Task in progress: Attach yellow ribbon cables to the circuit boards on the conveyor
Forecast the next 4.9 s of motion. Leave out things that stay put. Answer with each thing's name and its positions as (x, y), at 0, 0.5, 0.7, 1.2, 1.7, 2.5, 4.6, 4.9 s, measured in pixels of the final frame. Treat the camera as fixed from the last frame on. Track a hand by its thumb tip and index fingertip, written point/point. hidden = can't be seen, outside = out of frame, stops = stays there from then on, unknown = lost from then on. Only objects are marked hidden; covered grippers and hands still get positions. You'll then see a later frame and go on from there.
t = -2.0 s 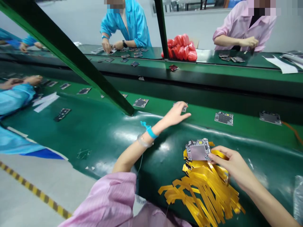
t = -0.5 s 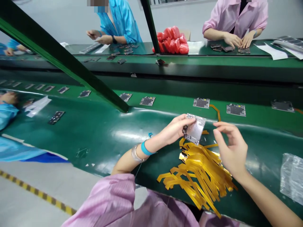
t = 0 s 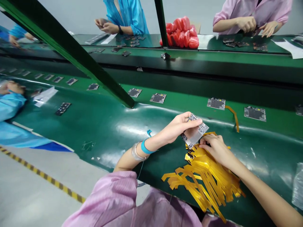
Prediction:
dark circuit board: (195, 131) (198, 147) (199, 150) (199, 151) (197, 151) (275, 113) stops
dark circuit board: (134, 93) (134, 93) (134, 93) (134, 93) (134, 93) (158, 95) (186, 123) (185, 127)
yellow ribbon cable: hidden (231, 177) (225, 168) (227, 179) (218, 166) (249, 116) stops
left hand: (204, 122)/(195, 124) (208, 150)/(204, 145) (207, 154)/(205, 148) (206, 156)/(204, 149) (208, 155)/(196, 149) (162, 101)/(161, 89) (195, 110)/(192, 125) (197, 118)/(190, 123)
right hand: (201, 143)/(201, 147) (219, 156)/(223, 162) (214, 158)/(219, 163) (211, 160)/(215, 166) (208, 157)/(211, 162) (225, 101)/(226, 100) (182, 171)/(182, 167) (185, 161)/(183, 165)

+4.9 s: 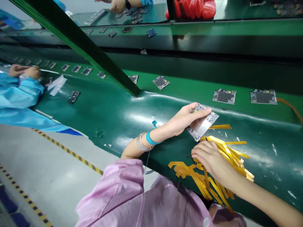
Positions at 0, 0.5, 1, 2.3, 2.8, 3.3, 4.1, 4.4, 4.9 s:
dark circuit board: (202, 122) (218, 142) (219, 149) (225, 147) (222, 135) (258, 92) stops
dark circuit board: (161, 83) (161, 83) (161, 83) (161, 83) (161, 83) (195, 87) (203, 120) (201, 123) (204, 134)
yellow ribbon cable: hidden (233, 150) (245, 186) (234, 165) (238, 135) (256, 101) (288, 114) stops
left hand: (212, 110)/(203, 115) (224, 149)/(212, 143) (221, 159)/(211, 152) (219, 157)/(209, 151) (217, 115)/(215, 109) (196, 92)/(195, 86) (208, 104)/(204, 116) (206, 105)/(199, 113) (216, 130)/(207, 126)
right hand: (195, 155)/(192, 157) (234, 154)/(232, 151) (228, 162)/(229, 165) (219, 159)/(218, 166) (221, 137)/(218, 138) (243, 100)/(243, 97) (220, 134)/(219, 132) (205, 137)/(207, 135) (216, 136)/(214, 137)

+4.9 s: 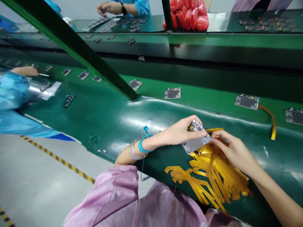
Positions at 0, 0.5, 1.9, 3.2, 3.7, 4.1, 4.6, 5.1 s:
dark circuit board: (196, 137) (199, 144) (199, 147) (272, 97) stops
dark circuit board: (135, 84) (135, 84) (135, 84) (163, 90) (172, 88) (199, 115) (243, 156) (241, 156)
yellow ribbon cable: (215, 132) (213, 134) (213, 155) outside stops
yellow ribbon cable: hidden hidden hidden hidden hidden (221, 136) (258, 154) (261, 162)
left hand: (210, 134)/(202, 130) (209, 146)/(204, 140) (207, 158)/(204, 152) (161, 96)/(164, 86) (173, 92)/(172, 86) (201, 118)/(199, 109) (224, 151)/(223, 146) (229, 149)/(222, 144)
right hand: (211, 139)/(209, 140) (215, 142)/(212, 144) (207, 153)/(205, 157) (228, 124)/(224, 123) (194, 137)/(196, 142) (212, 130)/(210, 130) (232, 147)/(230, 146) (232, 155)/(232, 149)

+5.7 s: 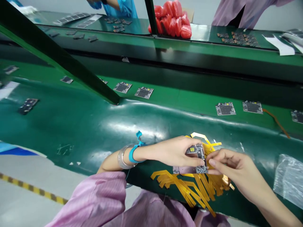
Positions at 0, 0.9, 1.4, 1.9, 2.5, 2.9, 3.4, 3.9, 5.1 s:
dark circuit board: (194, 159) (190, 159) (181, 144) (205, 94) stops
dark circuit board: (144, 93) (144, 93) (144, 93) (144, 93) (180, 103) (183, 113) (184, 122) (187, 141) (187, 152)
yellow ribbon cable: (215, 159) (211, 159) (202, 146) (256, 114) stops
yellow ribbon cable: hidden hidden hidden hidden hidden hidden (193, 154) (215, 144) (220, 148)
left hand: (206, 164)/(200, 160) (204, 166)/(198, 162) (199, 134)/(188, 138) (163, 101)/(166, 84) (184, 105)/(177, 102) (190, 114)/(181, 111) (192, 120)/(182, 118) (198, 140)/(194, 134) (203, 153)/(201, 147)
right hand: (209, 162)/(212, 168) (205, 163)/(208, 169) (195, 148)/(193, 147) (216, 104)/(218, 102) (182, 138)/(183, 143) (182, 146)/(183, 148) (190, 160)/(186, 165) (206, 142)/(206, 139) (210, 151)/(209, 136)

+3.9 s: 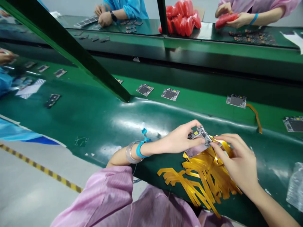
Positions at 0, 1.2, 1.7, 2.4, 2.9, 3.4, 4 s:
dark circuit board: (198, 141) (197, 151) (195, 147) (193, 152) (193, 154) (193, 151) (233, 134)
yellow ribbon cable: (224, 146) (229, 149) (218, 148) (212, 159) (212, 160) (213, 156) (263, 141)
left hand: (206, 141)/(203, 135) (212, 154)/(210, 149) (209, 149)/(204, 145) (202, 160)/(203, 157) (206, 167)/(204, 161) (206, 161)/(198, 155) (197, 109)/(202, 97)
right hand: (215, 144)/(215, 141) (218, 153)/(217, 137) (222, 147)/(215, 143) (209, 162)/(210, 165) (205, 167)/(209, 170) (205, 160)/(206, 166) (238, 141)/(234, 143)

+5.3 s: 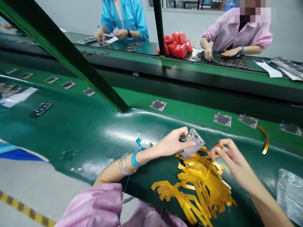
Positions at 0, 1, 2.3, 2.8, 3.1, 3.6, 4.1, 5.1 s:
dark circuit board: (191, 144) (191, 164) (186, 173) (187, 164) (202, 147) (228, 113) stops
dark circuit board: (159, 105) (159, 105) (159, 105) (159, 105) (159, 105) (193, 114) (185, 118) (196, 149)
yellow ribbon cable: (213, 161) (217, 161) (202, 173) (204, 161) (220, 147) (242, 126) stops
left hand: (197, 143)/(185, 140) (206, 160)/(199, 156) (199, 182)/(197, 175) (204, 162)/(194, 164) (203, 134)/(198, 133) (193, 119)/(195, 110) (189, 117)/(182, 115) (205, 148)/(196, 146)
right hand: (214, 149)/(215, 151) (216, 163)/(213, 161) (199, 183)/(205, 190) (202, 167)/(197, 167) (209, 148)/(208, 147) (214, 135)/(214, 133) (186, 154)/(188, 159) (206, 166)/(210, 154)

